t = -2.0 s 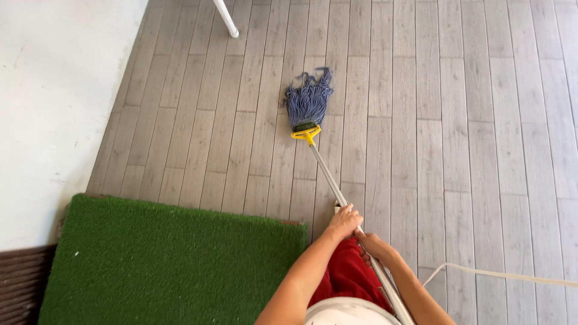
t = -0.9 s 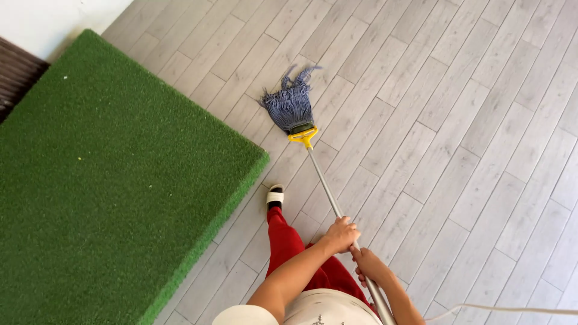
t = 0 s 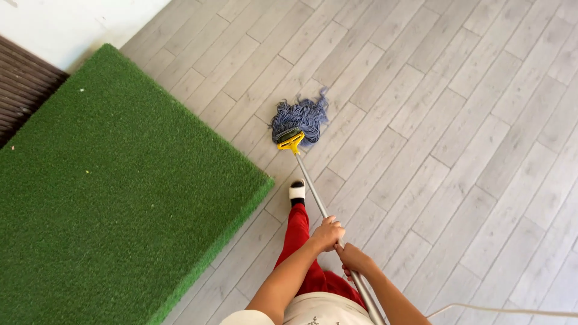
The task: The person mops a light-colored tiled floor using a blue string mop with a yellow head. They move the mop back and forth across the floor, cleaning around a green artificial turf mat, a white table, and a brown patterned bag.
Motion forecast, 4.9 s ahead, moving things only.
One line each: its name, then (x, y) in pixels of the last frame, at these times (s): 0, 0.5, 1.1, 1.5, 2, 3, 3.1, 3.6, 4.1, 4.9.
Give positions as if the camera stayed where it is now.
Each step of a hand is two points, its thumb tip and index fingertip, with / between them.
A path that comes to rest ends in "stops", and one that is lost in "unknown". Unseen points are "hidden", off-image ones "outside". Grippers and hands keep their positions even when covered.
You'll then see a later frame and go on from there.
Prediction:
blue string mop with yellow head and metal handle: (294, 146) (264, 70) (240, 11) (282, 102) (287, 119) (191, 47) (187, 41) (164, 23) outside outside
left hand: (333, 241)/(335, 241) (311, 146)/(314, 148) (319, 106)/(322, 105) (370, 177)/(368, 176) (367, 184)/(366, 180) (272, 102)/(271, 98) (267, 92)/(267, 90) (241, 62)/(242, 58) (190, 31)/(194, 30) (212, 47)/(215, 49)
right hand: (337, 244)/(341, 257) (307, 139)/(312, 153) (320, 99)/(325, 111) (377, 171)/(383, 185) (371, 174)/(378, 180) (255, 75)/(265, 87) (252, 69)/(263, 80) (229, 45)/(239, 57) (176, 14)/(187, 26) (186, 13)/(193, 27)

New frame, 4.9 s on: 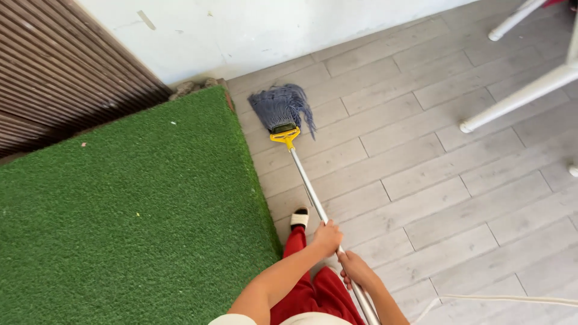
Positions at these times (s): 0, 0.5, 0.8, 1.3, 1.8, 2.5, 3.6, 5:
blue string mop with yellow head and metal handle: (288, 141) (315, 200) (311, 173) (287, 95) (307, 122) (391, 223) (400, 72) (374, 90)
left hand: (336, 243)/(337, 240) (367, 318)/(365, 315) (362, 288)/(363, 278) (324, 178)/(327, 176) (343, 223)/(346, 219) outside (380, 163)/(383, 163) (354, 178)/(359, 182)
right hand: (339, 250)/(337, 264) outside (366, 291)/(368, 305) (322, 178)/(326, 189) (350, 224)/(350, 234) outside (385, 157)/(380, 168) (355, 174)/(349, 189)

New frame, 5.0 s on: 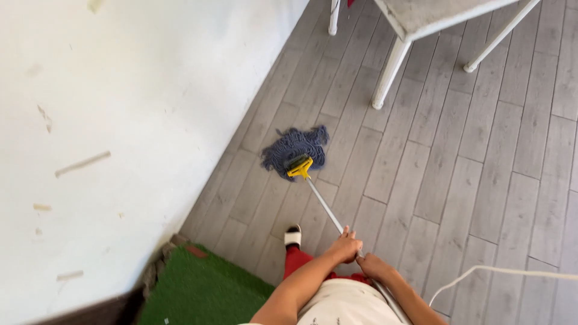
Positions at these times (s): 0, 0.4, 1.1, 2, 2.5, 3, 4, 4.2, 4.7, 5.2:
blue string mop with yellow head and metal handle: (303, 172) (283, 145) (280, 95) (286, 64) (317, 135) (362, 207) (438, 148) (471, 124) (459, 145) (393, 245)
left hand: (355, 250)/(361, 248) (320, 229)/(326, 227) (311, 174)/(321, 172) (291, 145)/(298, 147) (288, 234)/(294, 238) (282, 285)/(286, 289) (366, 215)/(369, 219) (407, 185)/(409, 187) (374, 214)/(379, 211) (278, 284)/(283, 290)
right hand: (356, 255)/(362, 269) (317, 227)/(318, 240) (311, 162)/(315, 171) (288, 136)/(289, 147) (282, 232)/(277, 242) (273, 284)/(264, 291) (370, 208)/(359, 215) (400, 184)/(389, 190) (371, 207)/(361, 213) (273, 284)/(262, 284)

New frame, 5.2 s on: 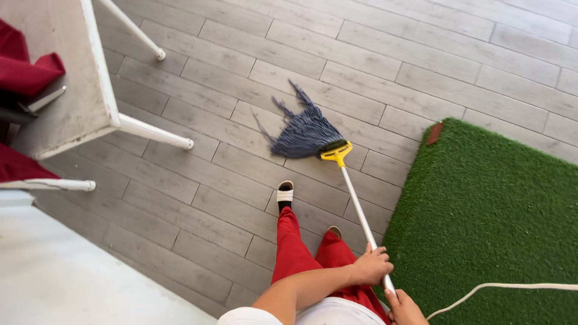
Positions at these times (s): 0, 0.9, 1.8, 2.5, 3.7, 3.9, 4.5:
blue string mop with yellow head and metal handle: (339, 157) (320, 65) (326, 47) (334, 69) outside outside outside
left hand: (384, 279)/(389, 273) (351, 161)/(352, 161) (380, 157)/(383, 155) (385, 158)/(390, 156) (347, 9)/(350, 9) outside outside
right hand: (386, 289)/(386, 301) (343, 163)/(348, 170) (390, 165)/(387, 172) (394, 152)/(398, 161) outside outside outside

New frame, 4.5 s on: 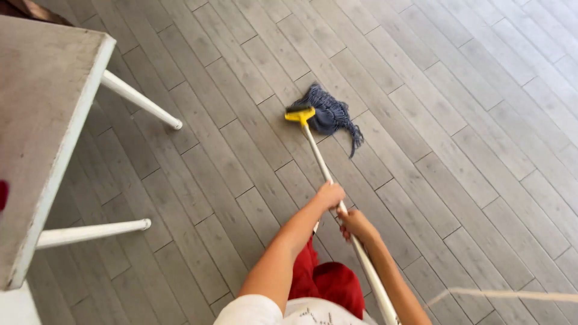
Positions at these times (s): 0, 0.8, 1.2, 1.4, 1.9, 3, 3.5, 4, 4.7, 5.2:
blue string mop with yellow head and metal handle: (302, 118) (306, 161) (309, 201) (302, 188) (259, 111) (282, 163) (265, 131) (220, 67) (230, 81) (205, 43)
left hand: (340, 200)/(340, 200) (369, 238)/(371, 234) (371, 276)/(375, 273) (364, 262)/(369, 260) (314, 178)/(317, 175) (351, 256)/(350, 252) (327, 204)/(332, 198) (267, 124)/(271, 119) (288, 156)/(287, 146) (260, 107)/(263, 101)
right hand: (339, 211)/(339, 220) (383, 268)/(383, 272) (387, 301)/(390, 309) (375, 280)/(376, 286) (315, 188)/(321, 190) (349, 265)/(349, 247) (324, 210)/(326, 197) (268, 130)/(273, 125) (283, 146)/(288, 143) (252, 91)/(255, 94)

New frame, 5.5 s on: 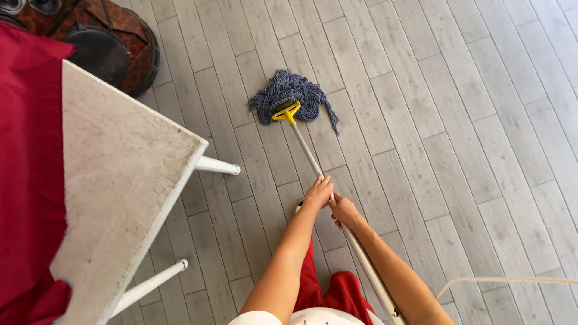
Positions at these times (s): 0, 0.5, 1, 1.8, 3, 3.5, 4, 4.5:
blue string mop with yellow head and metal handle: (289, 115) (292, 126) (308, 154) (258, 39) (217, 107) (158, 62) (185, 55) (263, 57)
left hand: (327, 193)/(329, 189) (337, 214)/(338, 211) (360, 249)/(363, 246) (302, 116)/(304, 110) (302, 147)/(300, 149) (239, 101)/(239, 98) (273, 111)/(272, 110) (344, 135)/(343, 138)
right hand: (330, 201)/(330, 198) (337, 234)/(343, 228) (360, 271)/(361, 253) (295, 114)/(300, 108) (304, 153)/(299, 145) (231, 100)/(232, 95) (267, 104)/(265, 99) (340, 131)/(340, 122)

